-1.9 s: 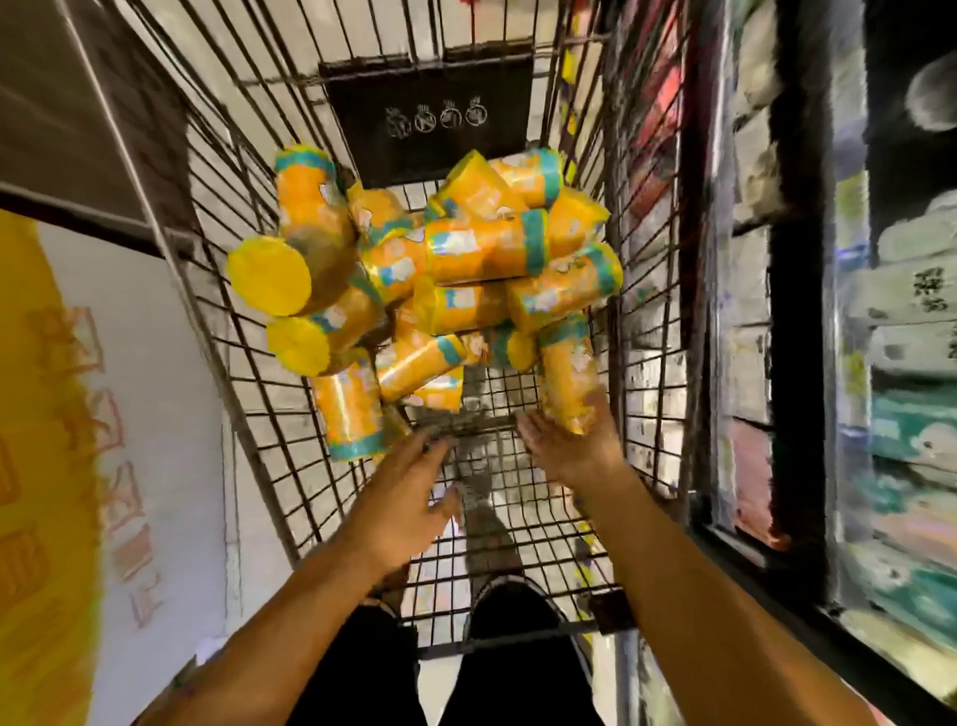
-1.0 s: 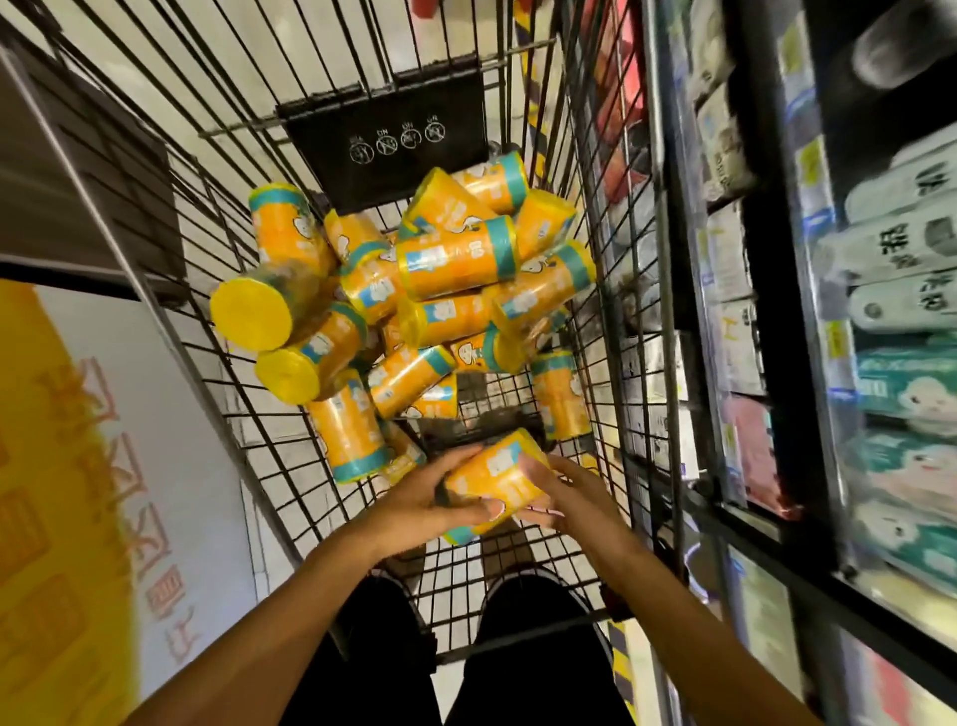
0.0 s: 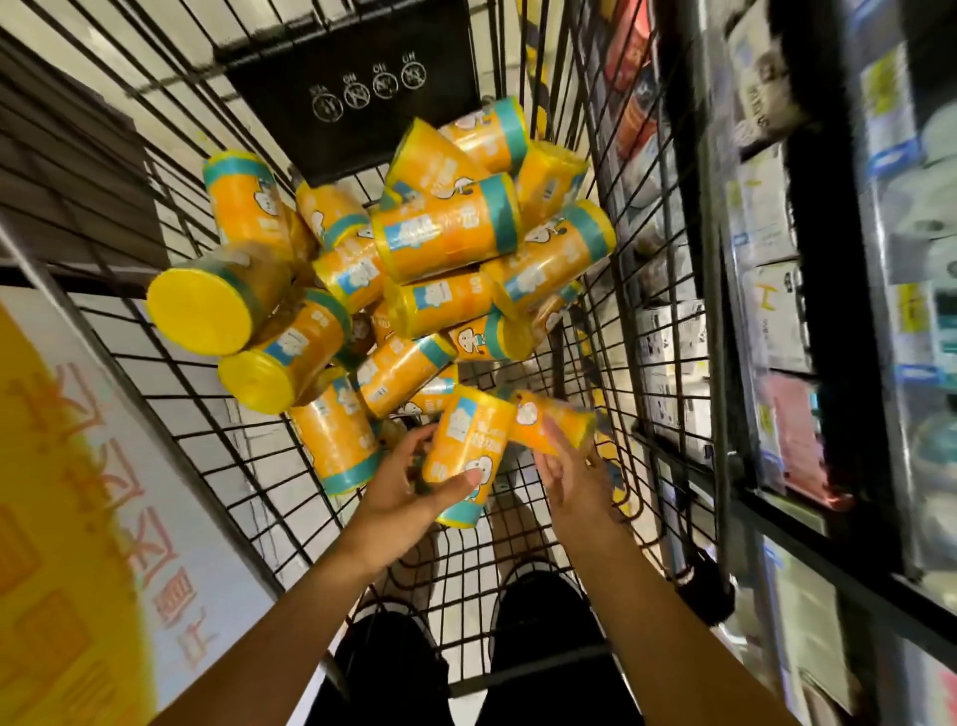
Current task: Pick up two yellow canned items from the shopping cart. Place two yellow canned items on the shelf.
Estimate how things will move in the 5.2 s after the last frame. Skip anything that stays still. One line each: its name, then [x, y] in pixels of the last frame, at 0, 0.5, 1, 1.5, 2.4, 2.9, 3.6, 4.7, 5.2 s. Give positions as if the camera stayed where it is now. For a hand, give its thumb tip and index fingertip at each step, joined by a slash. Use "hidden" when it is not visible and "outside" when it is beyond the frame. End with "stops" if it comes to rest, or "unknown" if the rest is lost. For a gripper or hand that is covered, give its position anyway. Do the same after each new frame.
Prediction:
yellow can with teal band: [467, 454] [361, 589] outside hidden hidden hidden hidden hidden hidden
yellow can with teal band: [550, 425] [583, 537] outside hidden hidden hidden hidden hidden hidden
left hand: [477, 475]/[451, 424] [387, 619]/[347, 480] outside unknown
right hand: [544, 423]/[559, 427] [600, 508]/[585, 445] outside/[502, 597] unknown

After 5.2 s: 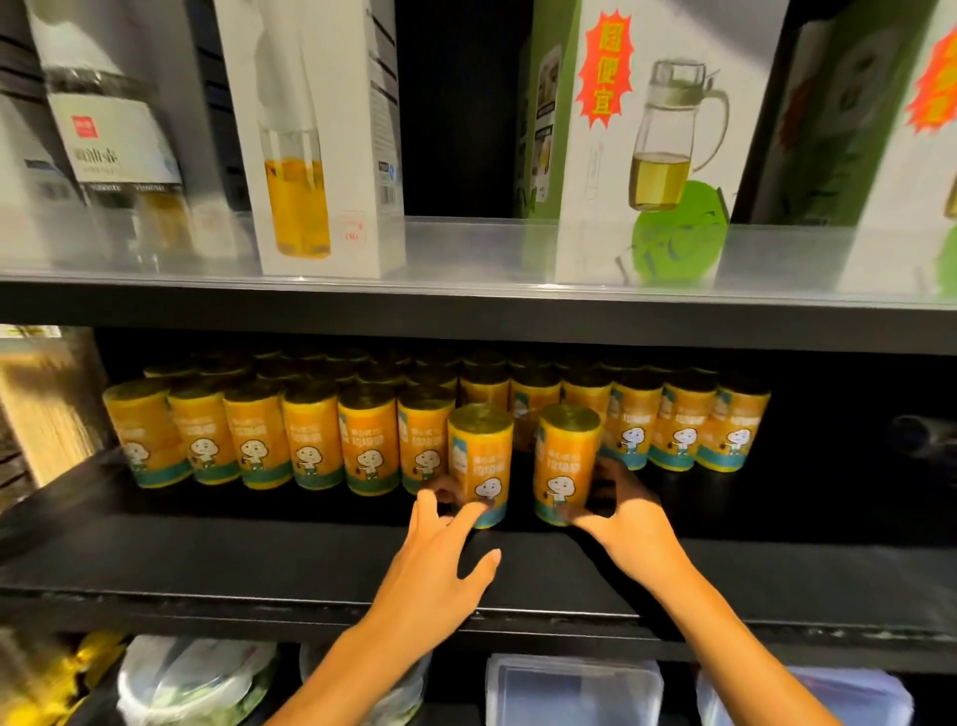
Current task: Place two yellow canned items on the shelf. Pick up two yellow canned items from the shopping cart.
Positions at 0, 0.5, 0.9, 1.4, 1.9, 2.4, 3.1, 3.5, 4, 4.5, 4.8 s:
yellow can with teal band: [480, 464] [482, 441] [486, 442] [486, 442] hidden hidden hidden hidden hidden hidden hidden
yellow can with teal band: [565, 463] [537, 440] [541, 442] [541, 442] hidden hidden hidden hidden hidden hidden hidden
left hand: [504, 550]/[490, 503] [519, 525]/[480, 544] [481, 551]/[455, 496] outside outside unknown
right hand: [561, 518]/[581, 471] [528, 486]/[558, 440] [556, 518]/[565, 468] outside outside outside outside outside outside outside outside

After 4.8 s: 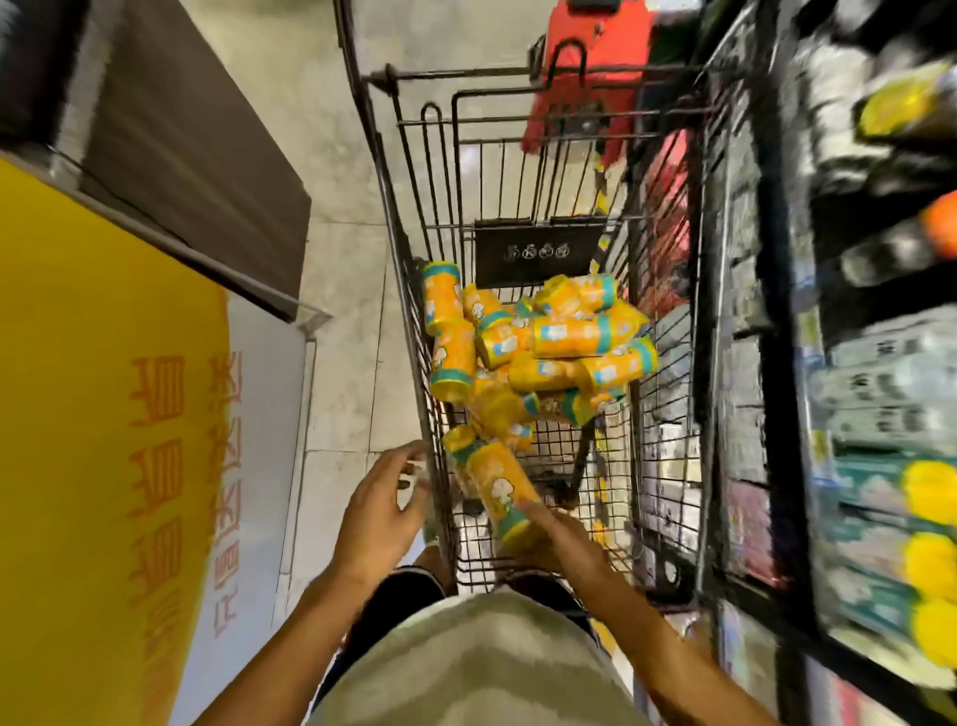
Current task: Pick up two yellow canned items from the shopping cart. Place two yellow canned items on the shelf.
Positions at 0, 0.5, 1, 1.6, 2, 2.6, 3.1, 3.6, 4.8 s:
yellow can with teal band: [504, 491] [544, 452] [538, 419] [548, 420] [564, 444] [475, 637] outside outside hidden
yellow can with teal band: [616, 367] [616, 367] [616, 367] [614, 401] [640, 457] [631, 668] outside outside hidden
left hand: [425, 476]/[430, 444] [552, 462]/[538, 449] [547, 425]/[517, 410] [551, 431]/[529, 412] [570, 459]/[542, 430] [468, 663]/[462, 587] outside outside unknown
right hand: [518, 502]/[514, 522] [563, 479]/[547, 489] [636, 373]/[618, 385] [600, 397]/[605, 410] [634, 475]/[667, 456] [661, 688]/[653, 630] outside outside unknown

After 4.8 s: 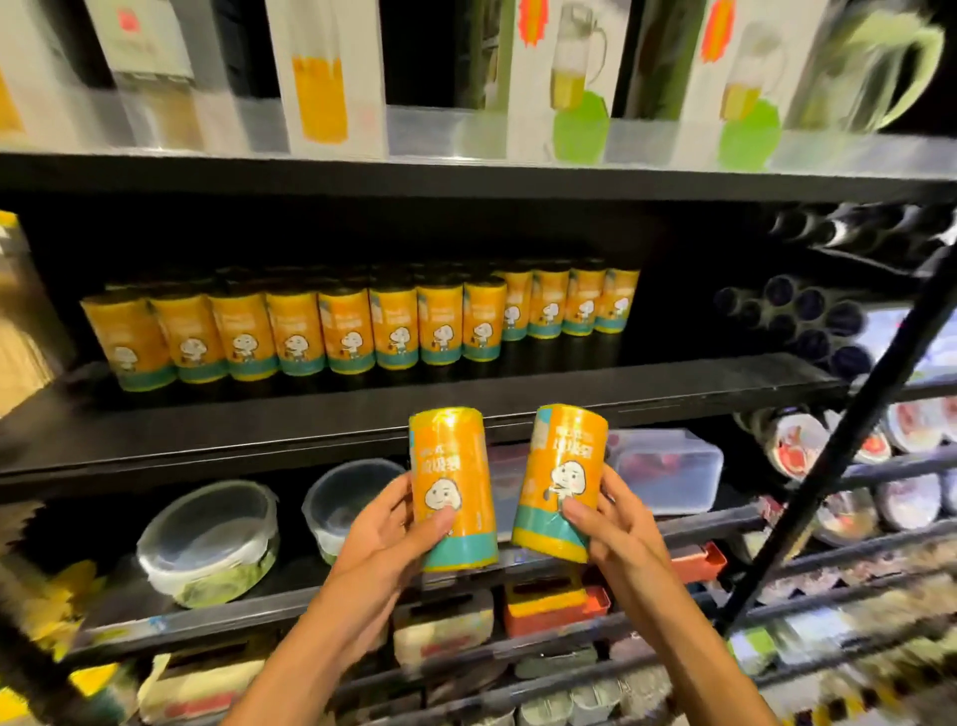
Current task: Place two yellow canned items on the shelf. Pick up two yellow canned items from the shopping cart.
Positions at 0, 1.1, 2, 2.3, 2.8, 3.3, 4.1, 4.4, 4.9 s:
yellow can with teal band: [453, 488] [535, 341] [535, 315] [523, 311] [525, 315] [525, 315] hidden hidden hidden
yellow can with teal band: [561, 481] [592, 331] [561, 324] [547, 318] [554, 320] [554, 320] hidden hidden hidden
left hand: [459, 525]/[451, 479] [557, 363]/[524, 358] [555, 353]/[547, 358] [546, 355]/[531, 364] [511, 413]/[500, 373] outside outside unknown
right hand: [557, 513]/[562, 463] [591, 354]/[600, 306] [578, 346]/[579, 318] [560, 334]/[564, 305] [563, 388]/[554, 355] outside/[381, 700] outside outside outside

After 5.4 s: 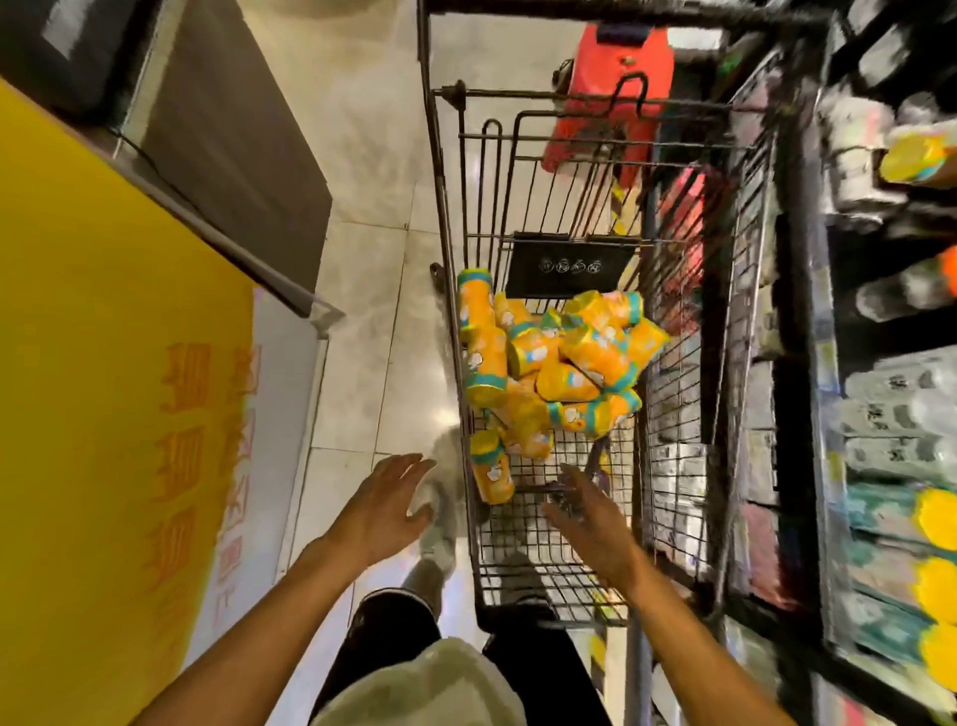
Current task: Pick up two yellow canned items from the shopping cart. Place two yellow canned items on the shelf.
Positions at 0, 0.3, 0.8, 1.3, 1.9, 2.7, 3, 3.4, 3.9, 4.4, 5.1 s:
yellow can with teal band: [520, 409] [517, 406] [543, 427] [593, 467] [562, 425] [560, 427] [569, 455] [548, 554] outside outside hidden
yellow can with teal band: [597, 358] [597, 358] [597, 358] [597, 358] [597, 358] [622, 386] [668, 446] [659, 598] outside outside hidden
left hand: [436, 501]/[429, 458] [453, 485]/[447, 453] [440, 481]/[435, 437] [573, 449]/[579, 431] [572, 430]/[556, 417] [570, 435]/[555, 424] [580, 478]/[559, 459] [552, 633]/[528, 541] outside/[475, 674] outside unknown
right hand: [544, 511]/[553, 476] [528, 400]/[521, 407] [540, 426]/[562, 428] [644, 456]/[652, 429] [636, 391]/[649, 373] [630, 411]/[617, 415] [662, 501]/[647, 482] [618, 704]/[615, 598] outside outside unknown

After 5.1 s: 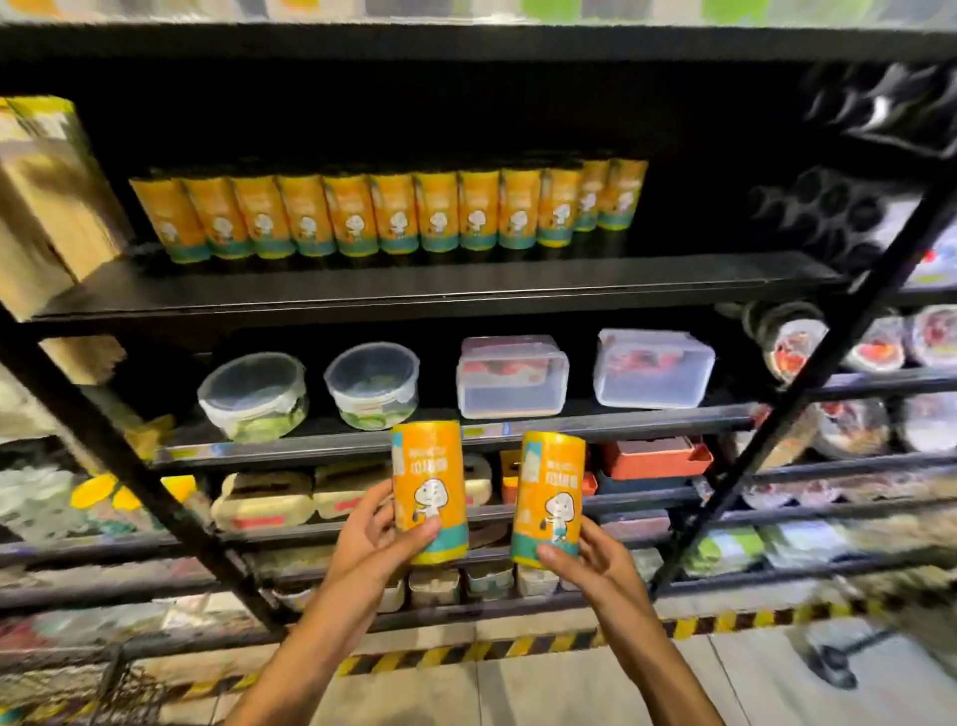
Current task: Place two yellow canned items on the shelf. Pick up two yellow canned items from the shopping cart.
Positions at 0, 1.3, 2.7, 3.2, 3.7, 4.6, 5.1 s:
yellow can with teal band: [429, 491] [601, 218] [607, 202] [606, 199] [606, 199] hidden hidden
yellow can with teal band: [549, 498] [674, 200] [644, 205] [646, 197] [646, 197] hidden hidden
left hand: [447, 533]/[416, 484] [619, 243]/[594, 211] [635, 250]/[611, 252] [618, 248]/[590, 228] [501, 404]/[472, 369] outside outside
right hand: [531, 560]/[543, 522] [646, 243]/[664, 217] [645, 232]/[652, 206] [659, 231]/[664, 207] [569, 376]/[556, 342] [345, 707]/[314, 676] [142, 708]/[132, 695]

